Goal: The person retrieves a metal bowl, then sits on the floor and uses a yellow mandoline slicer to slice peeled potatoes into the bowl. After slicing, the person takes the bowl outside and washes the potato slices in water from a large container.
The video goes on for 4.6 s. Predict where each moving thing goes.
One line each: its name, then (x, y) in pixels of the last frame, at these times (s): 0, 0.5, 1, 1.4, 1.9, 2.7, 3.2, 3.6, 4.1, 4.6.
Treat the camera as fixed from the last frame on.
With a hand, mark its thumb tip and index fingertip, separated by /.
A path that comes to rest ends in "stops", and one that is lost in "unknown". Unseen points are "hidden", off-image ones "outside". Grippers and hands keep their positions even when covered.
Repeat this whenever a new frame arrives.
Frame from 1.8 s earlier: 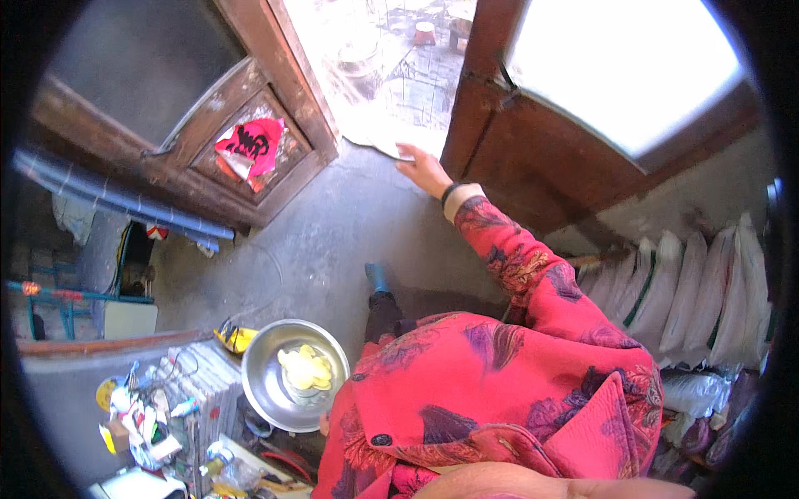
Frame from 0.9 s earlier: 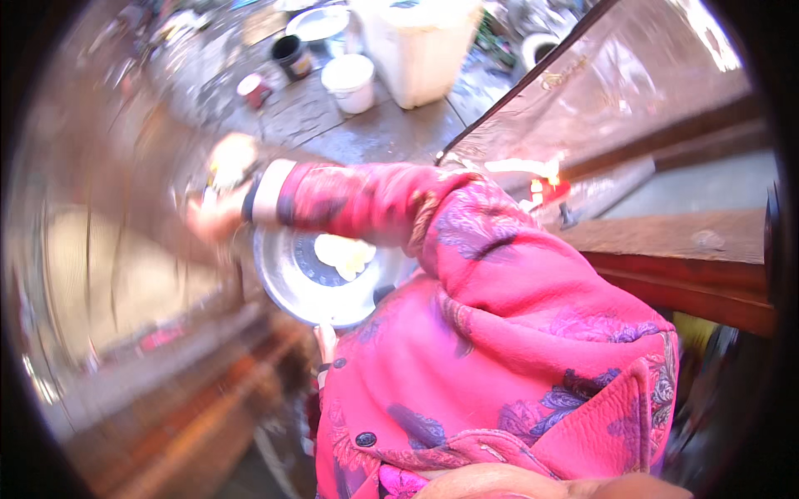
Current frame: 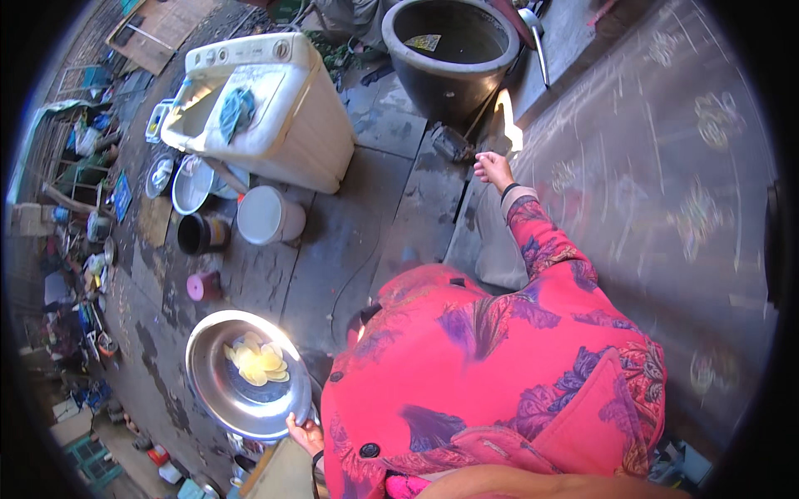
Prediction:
round metal bowl: (248, 375) (342, 123) (369, 83) (356, 57) (358, 59) (358, 60) (361, 52) (358, 54) (366, 55) (374, 59)
potato slices: (257, 359) (358, 122) (379, 86) (363, 58) (365, 60) (365, 61) (369, 53) (365, 55) (367, 60) (371, 61)
long-handled metal ladle: (536, 35) (536, 35) (529, 31) (543, 49) (530, 39) (440, 53) (434, 25) (422, 19) (413, 17) outside
left hand: (286, 405)/(290, 404) (318, 179)/(320, 182) (337, 113)/(335, 116) (331, 79)/(328, 82) (334, 79)/(333, 82) (339, 81)/(338, 87) (345, 75)/(343, 78) (344, 77)/(342, 80) (350, 79)/(348, 82) (355, 82)/(352, 84)
right hand: (480, 155)/(474, 157) (514, 54)/(511, 52) (530, 50)/(539, 45) (546, 75)/(552, 73) (500, 63)/(502, 69) (448, 64)/(450, 66) (459, 41)/(455, 46) (453, 35)/(452, 36) (463, 34)/(458, 21) (536, 39)/(548, 38)

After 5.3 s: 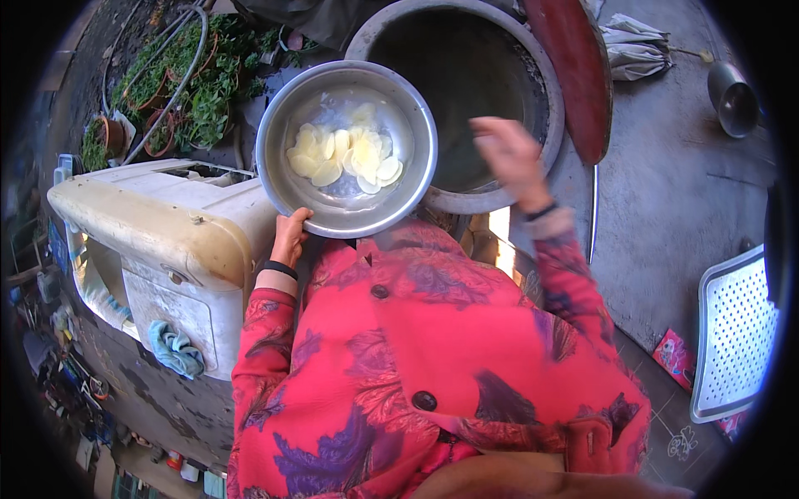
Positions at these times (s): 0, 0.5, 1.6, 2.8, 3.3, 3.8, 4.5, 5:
left hand: (309, 211)/(307, 212) (319, 213)/(317, 215) (324, 213)/(323, 216) stops
right hand: (490, 147)/(484, 131) (366, 176)/(347, 155) (368, 145)/(350, 135) (340, 162)/(329, 145) (353, 126)/(355, 126) (362, 167)/(343, 141) (348, 172)/(326, 145) (359, 148)/(340, 136)

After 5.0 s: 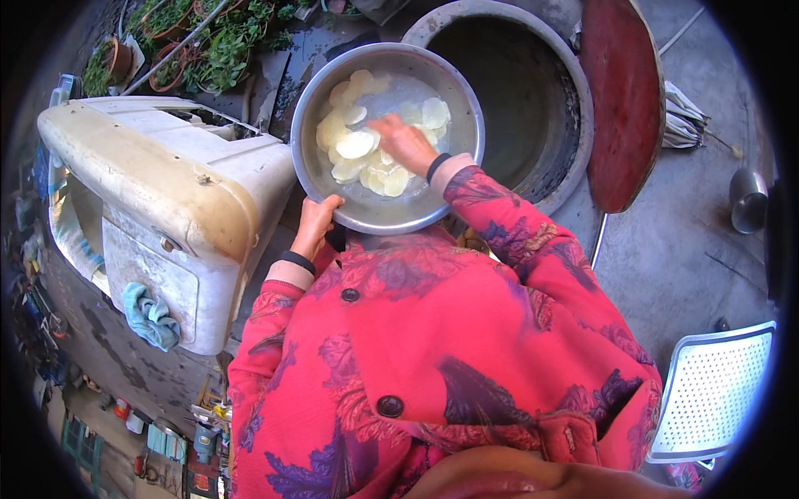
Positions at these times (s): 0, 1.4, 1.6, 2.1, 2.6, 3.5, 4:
potato slices: (371, 135) (380, 132) (377, 140) (378, 127) (387, 125) (382, 133) (369, 126)
right hand: (390, 134)/(373, 117) (382, 159)/(362, 135) (381, 148)/(364, 127) (381, 162)/(359, 136) (380, 179)/(356, 153) (391, 158)/(383, 151) (397, 167)/(380, 131)

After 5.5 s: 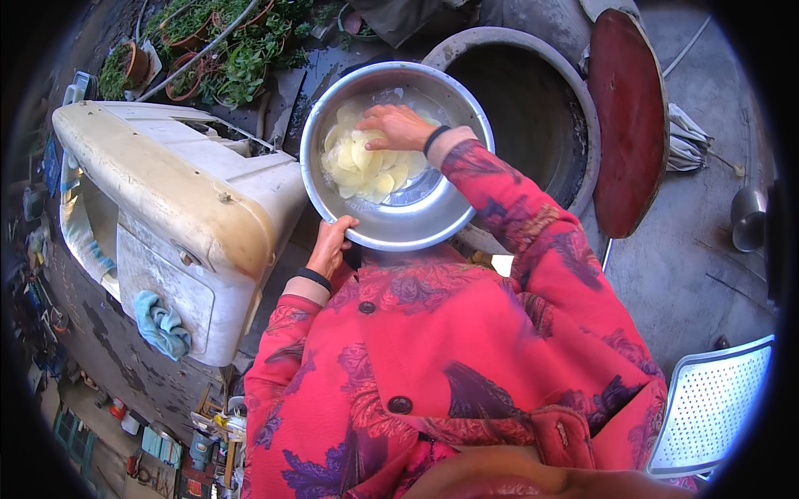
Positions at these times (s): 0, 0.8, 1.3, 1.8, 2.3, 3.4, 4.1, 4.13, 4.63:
round metal bowl: (397, 156) (417, 134) (414, 130) (413, 124) (407, 115) (423, 81) (429, 65) (429, 65) (427, 55)
potato slices: (366, 155) (389, 132) (391, 123) (395, 118) (390, 105) (403, 77) (412, 69) (412, 67) (412, 60)
left hand: (354, 220)/(350, 216) (328, 144)/(312, 122) (387, 104)/(394, 78) (386, 104)/(392, 78) (388, 102)/(391, 76) (407, 85)/(413, 57) (416, 73)/(418, 47) (416, 73)/(418, 46) (421, 68)/(418, 40)
right hand: (375, 146)/(361, 130) (489, 151)/(488, 155) (488, 149)/(484, 151) (487, 139)/(484, 143) (483, 125)/(481, 133) (497, 81)/(499, 93) (501, 51)/(507, 63) (501, 49)/(507, 61) (496, 33)/(504, 44)

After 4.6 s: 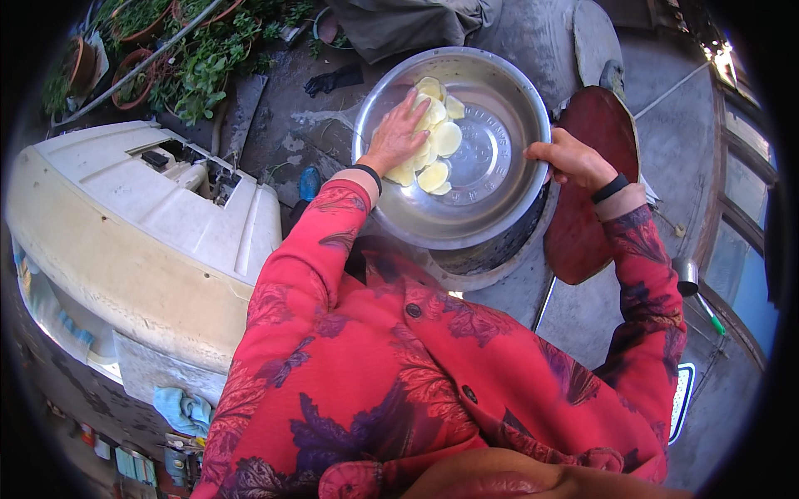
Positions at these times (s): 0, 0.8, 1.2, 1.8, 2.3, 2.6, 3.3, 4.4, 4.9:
round metal bowl: (452, 147) (460, 141) (471, 124) (473, 124) (442, 167) (433, 172) (387, 169) (396, 188) (402, 187)
potato slices: (427, 136) (437, 127) (449, 103) (449, 98) (419, 129) (416, 136) (372, 149) (373, 161) (378, 165)
long-handled metal ladle: (549, 289) (549, 289) (549, 289) (549, 289) (549, 289) (549, 289) (552, 247) (502, 196) (484, 199)
left hand: (426, 134)/(428, 101) (438, 130)/(435, 94) (448, 112)/(443, 73) (447, 107)/(446, 69) (373, 105)/(356, 97) (366, 165)/(356, 171) (327, 207)/(320, 205) (334, 213)/(325, 211) (340, 220)/(331, 217)
right hand: (527, 151)/(526, 156) (539, 146)/(538, 144) (557, 143)/(551, 106) (564, 158)/(557, 130) (498, 215)/(492, 219) (482, 219)/(475, 221) (538, 275)/(547, 272) (489, 246)/(493, 245) (477, 251)/(471, 247)

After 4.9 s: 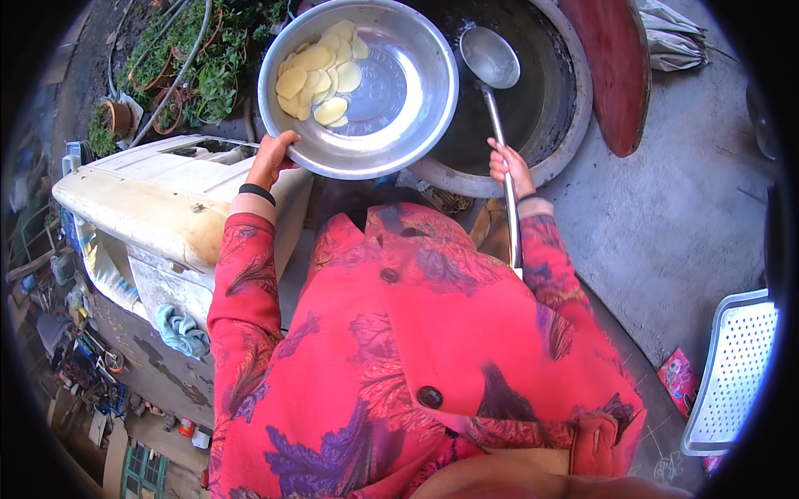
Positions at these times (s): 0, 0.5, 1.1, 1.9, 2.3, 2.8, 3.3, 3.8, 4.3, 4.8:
potato slices: (320, 75) (321, 76) (321, 78) (347, 79) (363, 72) (365, 78) (360, 77) (362, 77) (346, 91) (356, 89)
long-handled metal ladle: (487, 84) (518, 99) (497, 71) (519, 95) (518, 107) (501, 73) (690, 138) (631, 156) (621, 166) (621, 166)
left hand: (296, 133)/(297, 137) (303, 136)/(302, 137) (307, 136)/(308, 138) (302, 137)/(303, 139) (303, 135)/(303, 139) (304, 133)/(306, 137) (299, 135)/(302, 133) (305, 137)/(306, 136) (314, 141)/(317, 140) (318, 141)/(321, 139)
right hand: (497, 144)/(490, 142) (531, 218)/(525, 195) (522, 201)/(527, 172) (528, 163)/(535, 150) (531, 186)/(524, 173) (524, 211)/(537, 176) (607, 226)/(632, 213) (621, 181)/(636, 168) (370, 120)/(352, 93) (369, 120)/(353, 91)

